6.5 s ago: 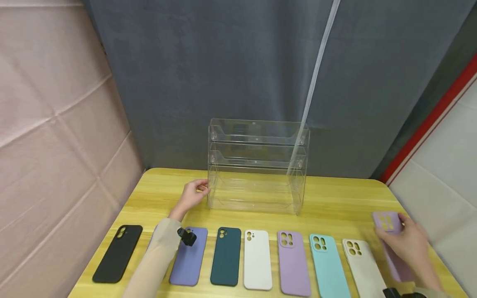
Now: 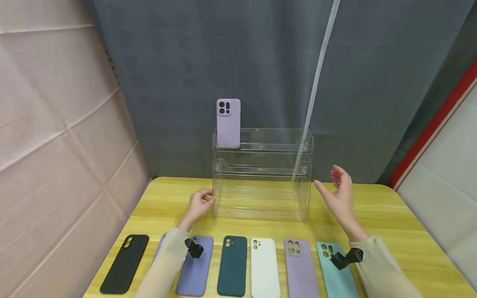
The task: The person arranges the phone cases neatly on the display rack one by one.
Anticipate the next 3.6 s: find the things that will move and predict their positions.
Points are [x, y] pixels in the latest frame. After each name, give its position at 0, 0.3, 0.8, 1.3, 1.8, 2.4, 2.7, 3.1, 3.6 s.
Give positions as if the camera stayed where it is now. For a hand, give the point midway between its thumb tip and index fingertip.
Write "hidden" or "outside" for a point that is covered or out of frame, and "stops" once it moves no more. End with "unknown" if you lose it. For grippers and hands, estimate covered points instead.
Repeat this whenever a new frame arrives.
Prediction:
cream phone case: hidden [366, 276] [366, 276] [374, 280] [373, 280] [379, 272] [377, 259] [373, 237] [357, 206]
right hand: [327, 176] [343, 203] [368, 243] [373, 260] [372, 261] [379, 250] [379, 236] [373, 215] [359, 185]

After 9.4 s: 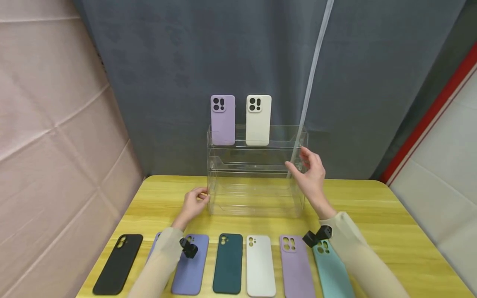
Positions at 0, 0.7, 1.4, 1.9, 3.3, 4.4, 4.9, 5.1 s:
turquoise phone case: [332, 270] [332, 270] [332, 270] [332, 270] [334, 272] [338, 236] [328, 208] [323, 198]
right hand: [295, 157] [313, 196] [327, 229] [330, 243] [331, 249] [336, 213] [328, 185] [324, 176]

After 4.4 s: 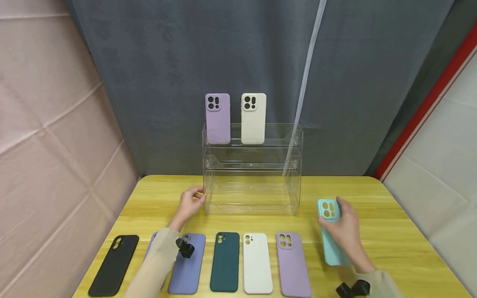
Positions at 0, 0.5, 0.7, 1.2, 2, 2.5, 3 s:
turquoise phone case: [333, 233] [323, 205] [318, 195] [305, 166] [296, 108] [291, 100] [287, 114]
right hand: [331, 210] [324, 182] [319, 173] [308, 143] [307, 84] [301, 76] [294, 91]

